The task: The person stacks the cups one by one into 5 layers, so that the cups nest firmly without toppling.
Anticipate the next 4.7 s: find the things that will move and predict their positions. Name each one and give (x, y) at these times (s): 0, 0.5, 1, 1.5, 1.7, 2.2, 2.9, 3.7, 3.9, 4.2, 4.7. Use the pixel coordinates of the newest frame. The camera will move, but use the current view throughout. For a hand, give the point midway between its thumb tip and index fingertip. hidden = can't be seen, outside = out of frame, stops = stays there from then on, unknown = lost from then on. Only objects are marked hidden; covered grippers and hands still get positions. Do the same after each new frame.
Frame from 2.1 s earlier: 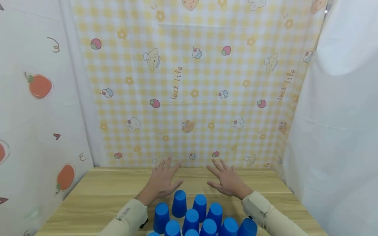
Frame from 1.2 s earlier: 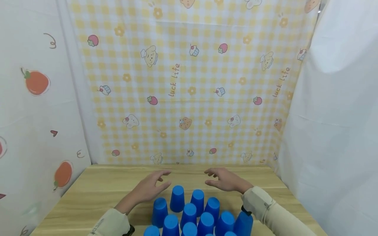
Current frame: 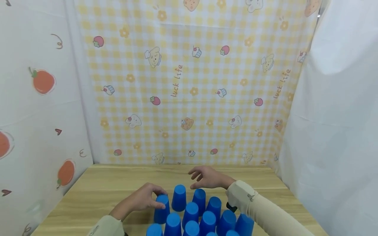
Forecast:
blue plastic cup: (179, 198) (179, 198) (179, 199) (180, 198) (181, 196) (186, 187) (197, 176) stops
right hand: (187, 182) (181, 183) (176, 192) (178, 192) (178, 191) (184, 181) (196, 171) stops

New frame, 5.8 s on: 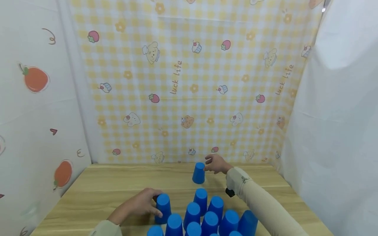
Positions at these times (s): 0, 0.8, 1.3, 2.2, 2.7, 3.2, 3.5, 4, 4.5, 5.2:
blue plastic cup: (163, 208) (165, 205) (168, 195) (175, 183) (179, 179) (181, 176) (183, 175) (185, 174) stops
left hand: (162, 210) (163, 202) (166, 190) (173, 178) (177, 173) (178, 171) (180, 171) (183, 170) (183, 170) (178, 171)
right hand: (202, 165) (205, 172) (204, 180) (201, 189) (201, 192) (201, 194) stops

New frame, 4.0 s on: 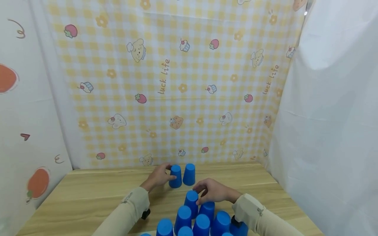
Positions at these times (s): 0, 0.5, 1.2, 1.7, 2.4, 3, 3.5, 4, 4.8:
blue plastic cup: (191, 203) (191, 203) (191, 203) (192, 204) (192, 204) (192, 204) (191, 205) (191, 204) (197, 194)
left hand: (173, 172) (173, 172) (167, 174) (165, 183) (167, 207) (167, 225) (165, 230) (166, 228) (164, 224)
right hand: (191, 198) (191, 200) (192, 200) (191, 199) (191, 200) (190, 201) (189, 200) (190, 201) (197, 188)

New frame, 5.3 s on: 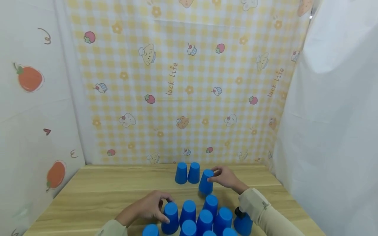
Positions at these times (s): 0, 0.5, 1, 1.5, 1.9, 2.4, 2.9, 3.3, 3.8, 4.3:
blue plastic cup: (207, 182) (208, 179) (208, 177) (208, 176) (208, 175) stops
right hand: (207, 178) (209, 175) (208, 173) (208, 173) (209, 172) (208, 172) (208, 171) (208, 171) (208, 171) (211, 170)

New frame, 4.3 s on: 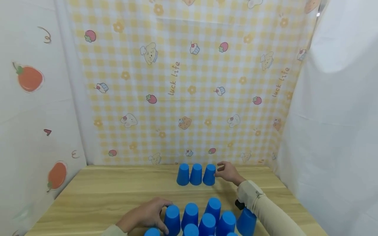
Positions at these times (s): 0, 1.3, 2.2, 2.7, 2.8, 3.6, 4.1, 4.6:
blue plastic cup: (172, 220) (169, 207) (166, 187) (168, 182) (168, 181) (168, 176) stops
left hand: (170, 226) (167, 209) (165, 187) (165, 181) (165, 180) (165, 176) stops
right hand: (214, 171) (217, 171) (216, 171) (214, 171) (215, 172) (226, 184) (237, 193) (244, 200)

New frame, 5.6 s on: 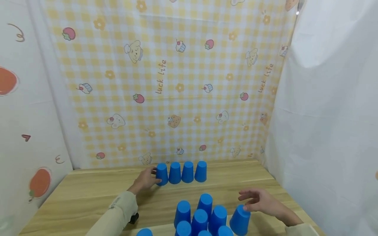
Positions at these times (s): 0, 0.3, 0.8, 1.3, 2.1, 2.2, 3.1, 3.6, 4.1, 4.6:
blue plastic cup: (240, 220) (240, 220) (240, 220) (240, 220) (238, 217) (238, 216) (234, 207) (232, 201) (226, 196) (221, 191)
blue plastic cup: (145, 233) (145, 233) (145, 233) (145, 233) (145, 233) (145, 235) (147, 233) (152, 226) (154, 221) (154, 205)
left hand: (155, 175) (151, 178) (147, 186) (151, 205) outside outside outside (150, 225) (153, 217) (153, 201)
right hand: (240, 201) (242, 204) (242, 207) (241, 212) (240, 211) (239, 211) (235, 201) (232, 194) (226, 190) (221, 185)

